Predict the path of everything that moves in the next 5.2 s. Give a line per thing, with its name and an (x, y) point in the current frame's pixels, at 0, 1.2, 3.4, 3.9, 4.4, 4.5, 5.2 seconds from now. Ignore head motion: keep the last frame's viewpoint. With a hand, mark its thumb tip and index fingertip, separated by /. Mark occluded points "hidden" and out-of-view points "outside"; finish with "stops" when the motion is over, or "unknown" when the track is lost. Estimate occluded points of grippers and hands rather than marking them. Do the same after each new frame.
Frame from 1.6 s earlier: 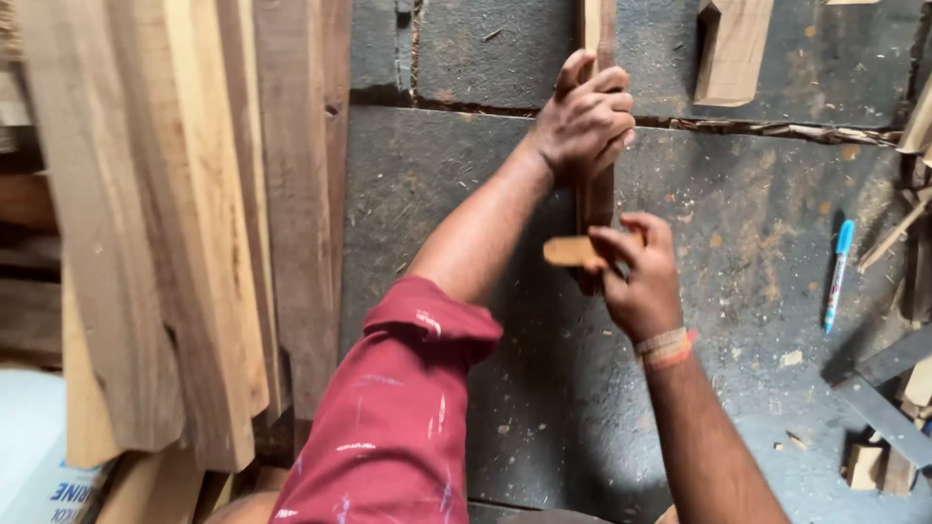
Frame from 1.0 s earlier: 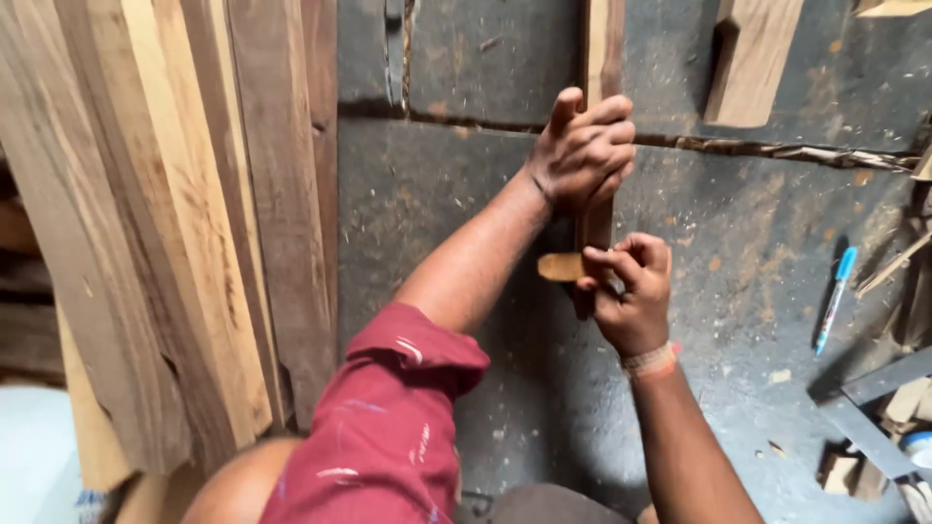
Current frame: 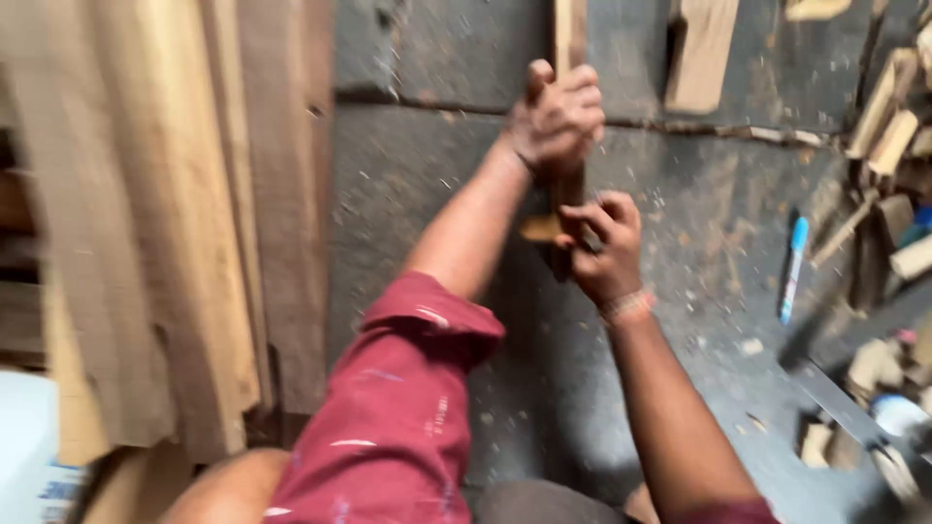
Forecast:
long two-tone wooden plank: (569, 55) (564, 151) (569, 150) (547, 140) (541, 111) (540, 104) (550, 60)
wooden marking gauge: (561, 230) (633, 320) (639, 347) stops
wood-handled chisel with blue band: hidden hidden hidden hidden (929, 191) (929, 191) outside
left hand: (594, 134)/(587, 137) (573, 263)/(528, 225) (573, 211)/(541, 193) (579, 222)/(524, 186) (557, 212)/(520, 170) (561, 209)/(521, 163) (566, 199)/(520, 165)
right hand: (560, 242)/(570, 218) (641, 314)/(641, 309) unknown

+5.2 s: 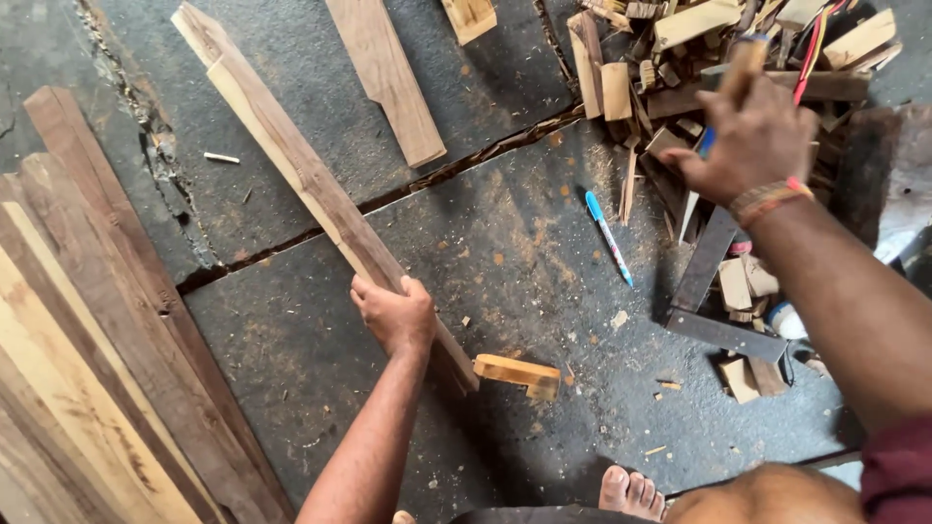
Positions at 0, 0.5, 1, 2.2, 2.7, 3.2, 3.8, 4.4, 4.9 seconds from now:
long two-tone wooden plank: (316, 192) (318, 187) (317, 179) (320, 178) (319, 174) (323, 176) (328, 174) (326, 184) (325, 190)
wood-handled chisel with blue band: (718, 124) (777, 139) (808, 116) hidden hidden (912, 109) (912, 109) (912, 109) hidden
dark metal try square: (709, 255) (709, 255) (776, 265) (838, 296) stops
glue bottle with red nozzle: (741, 245) (741, 245) (741, 245) (818, 164) (892, 180) stops
dark metal scraper blade: (706, 110) (706, 110) (706, 110) (861, 54) (902, 81) (859, 88) (859, 88) hidden hidden
flat brown wood offcut: (668, 192) (668, 192) (668, 192) (668, 192) (668, 192) (688, 191) (642, 236) stops
right hand: (667, 157)/(707, 100) (750, 186)/(769, 132) (748, 172)/(795, 107) (813, 151)/(837, 97) (868, 178)/(876, 138) (702, 165)/(718, 108) (789, 180)/(813, 182) (758, 138)/(782, 46) (788, 141)/(833, 123)

